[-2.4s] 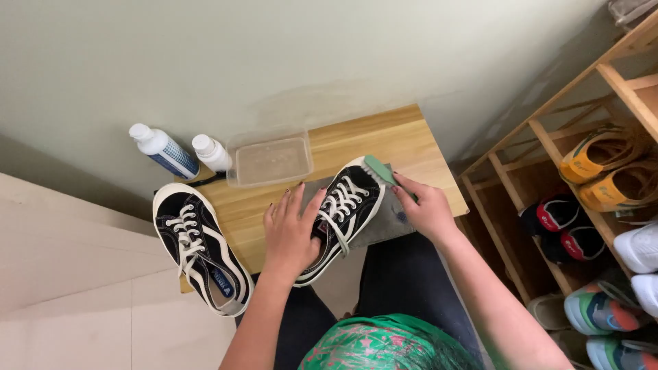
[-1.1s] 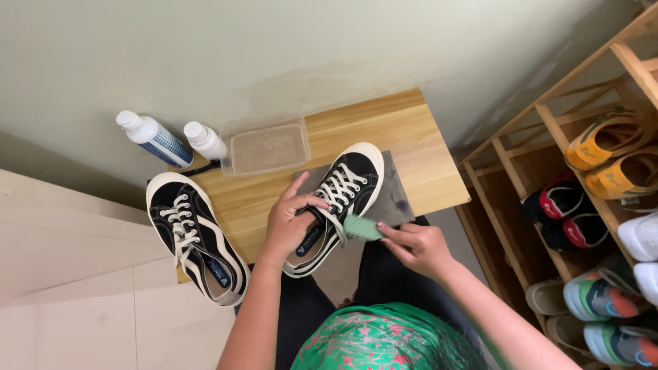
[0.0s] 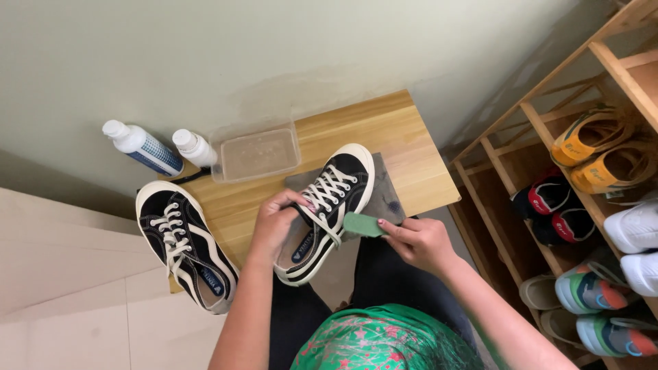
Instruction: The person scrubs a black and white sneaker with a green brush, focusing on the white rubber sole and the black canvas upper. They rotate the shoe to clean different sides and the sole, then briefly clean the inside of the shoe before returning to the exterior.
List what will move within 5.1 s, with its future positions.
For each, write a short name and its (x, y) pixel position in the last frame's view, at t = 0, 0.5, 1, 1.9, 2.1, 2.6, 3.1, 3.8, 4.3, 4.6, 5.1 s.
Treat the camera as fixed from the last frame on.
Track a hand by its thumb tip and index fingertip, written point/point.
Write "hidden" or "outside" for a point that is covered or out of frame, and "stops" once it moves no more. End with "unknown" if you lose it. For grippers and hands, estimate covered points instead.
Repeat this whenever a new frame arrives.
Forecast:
black and white sneaker: (325, 213) (326, 228) (331, 220) (332, 199) stops
green scrub brush: (370, 226) (358, 226) (351, 216) (383, 170) (379, 189) (368, 193) (377, 180) (397, 163) (397, 159) (394, 147) (389, 136)
left hand: (306, 209)/(308, 203) (292, 218)/(300, 202) (318, 267)/(285, 224) (313, 229)/(294, 207) (315, 229)/(294, 206) (309, 223)/(291, 204) (311, 226)/(296, 205) stops
right hand: (389, 234)/(381, 225) (375, 237)/(368, 225) (366, 230)/(359, 216) (402, 183)/(393, 172) (398, 201)/(390, 189) (387, 207)/(379, 198) (392, 198)/(387, 187) (405, 181)/(407, 167) (405, 178)/(406, 163) (402, 163)/(403, 150) (396, 147)/(395, 135)

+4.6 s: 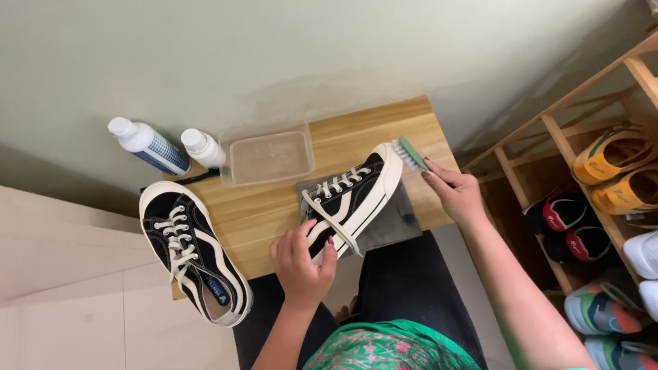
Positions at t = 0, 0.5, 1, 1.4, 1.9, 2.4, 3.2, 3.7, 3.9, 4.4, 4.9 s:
black and white sneaker: (349, 205) (347, 206) (343, 206) (345, 205) (344, 205) (344, 202) (340, 209) (337, 212) (337, 212) (339, 209) (340, 206)
green scrub brush: (416, 158) (412, 146) (425, 185) (388, 203) (395, 206) (388, 221) (372, 211) (375, 210) (376, 209) (374, 210) (378, 214)
left hand: (327, 240)/(314, 223) (327, 242)/(313, 222) (320, 238)/(306, 218) (323, 238)/(308, 218) (322, 237)/(306, 217) (317, 237)/(326, 214) (315, 251)/(298, 261) (276, 246)/(280, 222) (254, 235)/(256, 217) (299, 238)/(296, 215) (308, 236)/(293, 226)
right hand: (424, 176)/(425, 162) (419, 158)/(419, 146) (436, 202)/(432, 187) (404, 224)/(398, 207) (409, 227)/(404, 212) (404, 239)/(397, 224) (386, 231)/(382, 214) (389, 232)/(386, 214) (390, 233)/(388, 214) (390, 234)/(385, 218) (397, 235)/(390, 223)

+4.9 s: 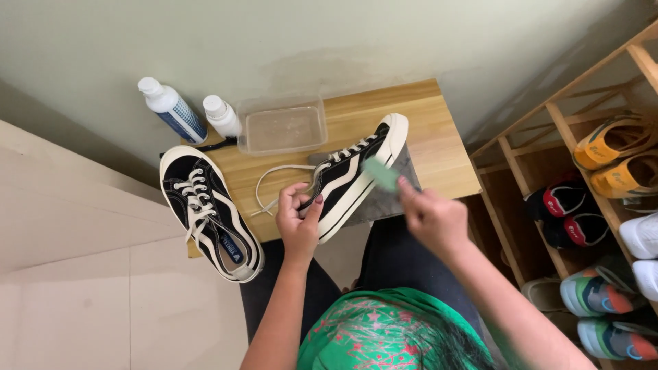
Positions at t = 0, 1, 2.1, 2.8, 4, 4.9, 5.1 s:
green scrub brush: (388, 179) (380, 184) (409, 155) (404, 126) (391, 133) (384, 145) (391, 155)
left hand: (320, 197)/(306, 187) (313, 193)/(307, 180) (306, 189)/(312, 176) (314, 188)/(321, 170) stops
right hand: (404, 199)/(398, 187) (399, 198)/(391, 193) (414, 176)/(413, 159) (408, 145)/(406, 127) (394, 159)/(392, 136) (377, 171)/(386, 145) (391, 174)/(395, 155)

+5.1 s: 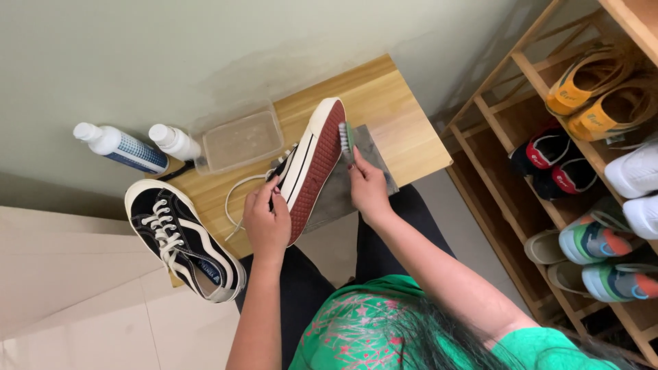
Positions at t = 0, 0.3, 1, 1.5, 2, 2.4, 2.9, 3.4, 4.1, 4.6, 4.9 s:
green scrub brush: (350, 147) (362, 153) (370, 168) (348, 157) (332, 157) (348, 153) (331, 174) (333, 169) (348, 147) (346, 157) (349, 150)
right hand: (353, 166)/(354, 145) (375, 173)/(370, 153) (377, 196)/(374, 173) (354, 177)/(354, 158) (345, 180)/(337, 157) (360, 171)/(357, 132) (347, 179)/(341, 167) (349, 172)/(343, 161) (359, 142)/(357, 137) (360, 150)/(356, 151) (366, 138)/(361, 143)

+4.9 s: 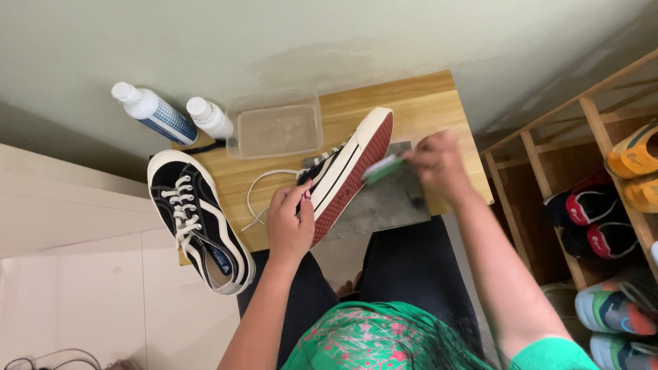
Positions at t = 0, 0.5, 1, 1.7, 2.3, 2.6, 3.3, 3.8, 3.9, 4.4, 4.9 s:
black and white sneaker: (344, 175) (346, 175) (343, 175) (338, 177) (337, 176) (334, 178) (332, 177) (333, 178) (333, 180) (332, 185) (335, 185)
green scrub brush: (390, 164) (386, 162) (398, 151) (378, 173) (359, 194) (366, 186) (360, 189) (351, 199) (362, 188) (353, 201) (356, 202)
right hand: (411, 155)/(404, 160) (401, 147)/(407, 130) (413, 141)/(424, 128) (394, 160)/(399, 148) (375, 176)/(380, 166) (383, 173)/(390, 163) (378, 173)/(382, 165) (370, 184)/(369, 177) (383, 174)/(383, 167) (371, 189)/(373, 179) (370, 192)/(376, 179)

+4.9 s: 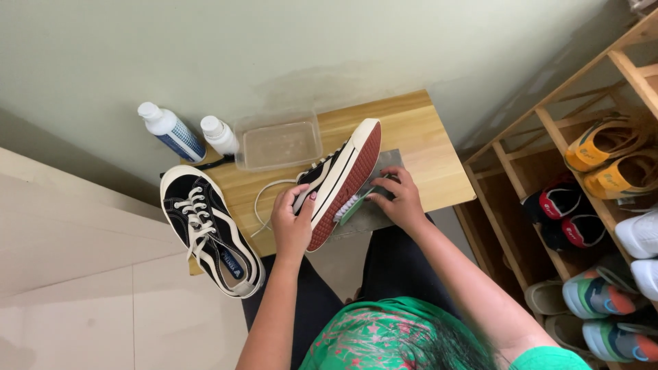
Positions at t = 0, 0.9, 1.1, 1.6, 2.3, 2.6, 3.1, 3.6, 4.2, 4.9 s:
green scrub brush: (356, 203) (356, 204) (354, 204) (368, 181) (380, 171) (373, 177) (374, 176) (375, 177) (373, 179) (366, 185)
right hand: (368, 194)/(372, 181) (367, 194)/(373, 182) (367, 193)/(372, 182) (381, 171)/(390, 159) (393, 165)/(403, 155) (387, 168)/(396, 156) (386, 171)/(395, 159) (385, 172)/(396, 160) (386, 174)/(393, 162) (380, 176)/(386, 167)

